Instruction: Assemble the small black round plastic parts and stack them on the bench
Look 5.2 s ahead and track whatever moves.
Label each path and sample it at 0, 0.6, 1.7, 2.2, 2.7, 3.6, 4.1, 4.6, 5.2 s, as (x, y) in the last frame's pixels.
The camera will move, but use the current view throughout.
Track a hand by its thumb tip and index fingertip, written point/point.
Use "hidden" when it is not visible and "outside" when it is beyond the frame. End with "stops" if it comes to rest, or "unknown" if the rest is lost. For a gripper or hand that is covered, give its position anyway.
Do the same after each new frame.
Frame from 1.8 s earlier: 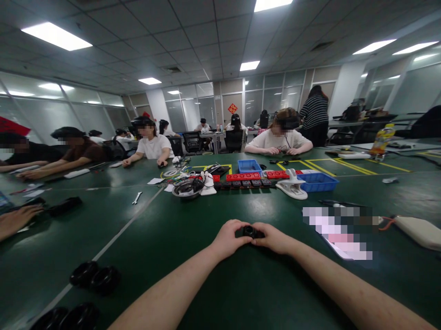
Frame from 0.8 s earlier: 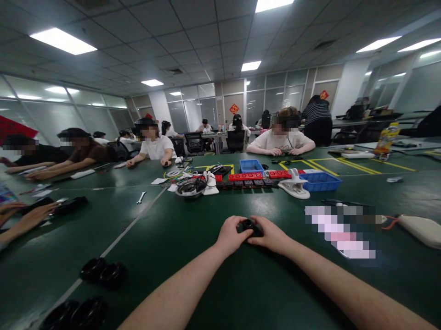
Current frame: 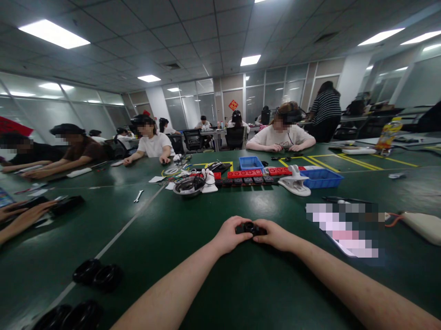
right hand: (255, 239)/(250, 233) (254, 241)/(252, 232) (254, 241)/(248, 232) (254, 241)/(250, 233) (256, 239)/(251, 235) (249, 239)/(247, 224) (255, 242)/(250, 236) (255, 242)/(251, 235) (250, 235)/(255, 231)

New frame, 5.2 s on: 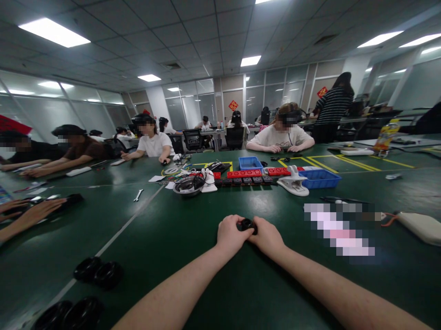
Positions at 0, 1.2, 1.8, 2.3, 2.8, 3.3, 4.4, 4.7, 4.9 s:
left hand: (251, 230)/(246, 224) (252, 236)/(252, 224) (253, 236)/(249, 224) (251, 235)/(248, 224) (251, 239)/(251, 226) (251, 239)/(250, 226) (250, 236)/(248, 225) (252, 239)/(250, 226) (251, 241)/(250, 227)
right hand: (249, 233)/(254, 230) (253, 240)/(251, 234) (251, 241)/(255, 234) (249, 238)/(249, 227) (253, 242)/(249, 236) stops

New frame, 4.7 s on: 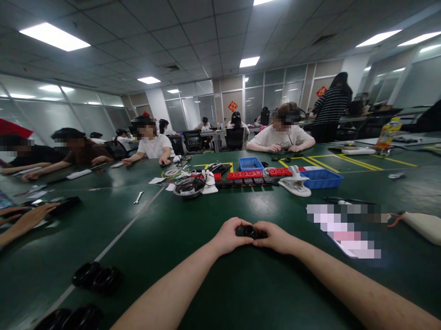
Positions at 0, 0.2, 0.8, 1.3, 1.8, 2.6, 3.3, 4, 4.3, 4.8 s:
right hand: (254, 244)/(252, 238) (254, 246)/(253, 239) (254, 247)/(254, 240) (254, 246)/(255, 240) (249, 236)/(255, 235) (253, 247)/(252, 239) (252, 246)/(251, 238) (251, 245)/(256, 238) (250, 238)/(255, 235) (256, 249)/(250, 238)

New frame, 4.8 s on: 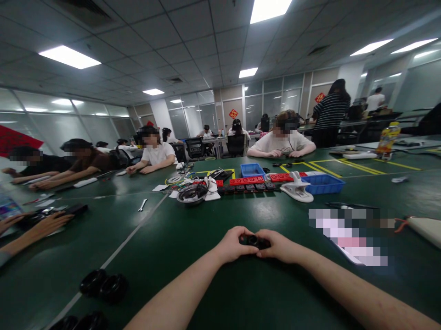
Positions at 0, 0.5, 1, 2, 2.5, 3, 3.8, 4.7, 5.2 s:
left hand: (258, 251)/(253, 239) (259, 252)/(254, 239) (259, 251)/(254, 239) (258, 250)/(253, 239) (258, 251)/(254, 237) (260, 249)/(254, 237) (256, 242)/(250, 234) (259, 251)/(256, 239) (260, 251)/(255, 240)
right hand: (259, 256)/(253, 244) (258, 255)/(254, 247) (258, 254)/(257, 246) (258, 256)/(254, 244) (257, 254)/(254, 247) (258, 254)/(259, 245) (251, 247)/(255, 239) (260, 256)/(256, 247) (260, 256)/(257, 247)

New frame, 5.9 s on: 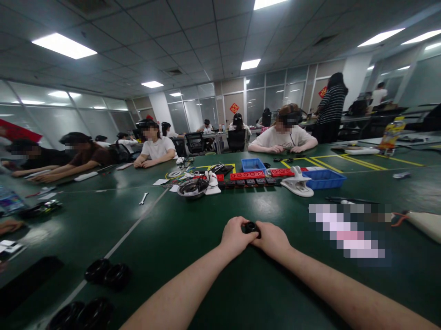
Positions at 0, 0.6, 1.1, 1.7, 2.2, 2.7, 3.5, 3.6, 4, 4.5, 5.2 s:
right hand: (251, 237)/(257, 234) (258, 243)/(252, 232) (259, 244)/(246, 225) (256, 238)/(246, 229) (253, 240)/(248, 230) (252, 234)/(257, 230) (256, 238)/(248, 227) (256, 238)/(248, 227) (256, 239)/(250, 230) (254, 239)/(258, 232) (253, 234)/(252, 224)

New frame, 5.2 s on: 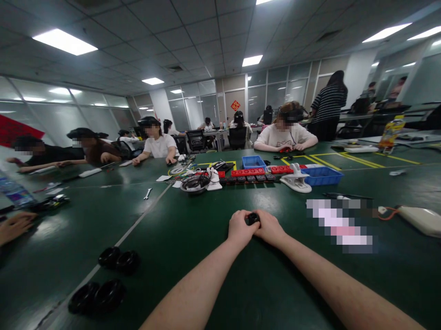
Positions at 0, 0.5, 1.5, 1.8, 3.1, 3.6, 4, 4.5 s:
left hand: (257, 224)/(253, 217) (257, 231)/(256, 220) (257, 228)/(251, 219) (255, 223)/(250, 216) (259, 233)/(254, 221) (255, 223)/(248, 216) (255, 228)/(251, 218) (255, 228)/(253, 218)
right hand: (253, 227)/(252, 217) (259, 236)/(252, 229) (251, 231)/(257, 225) (253, 225)/(257, 219) (257, 234)/(253, 228) (253, 225)/(256, 222) (255, 233)/(250, 218) (256, 233)/(251, 223)

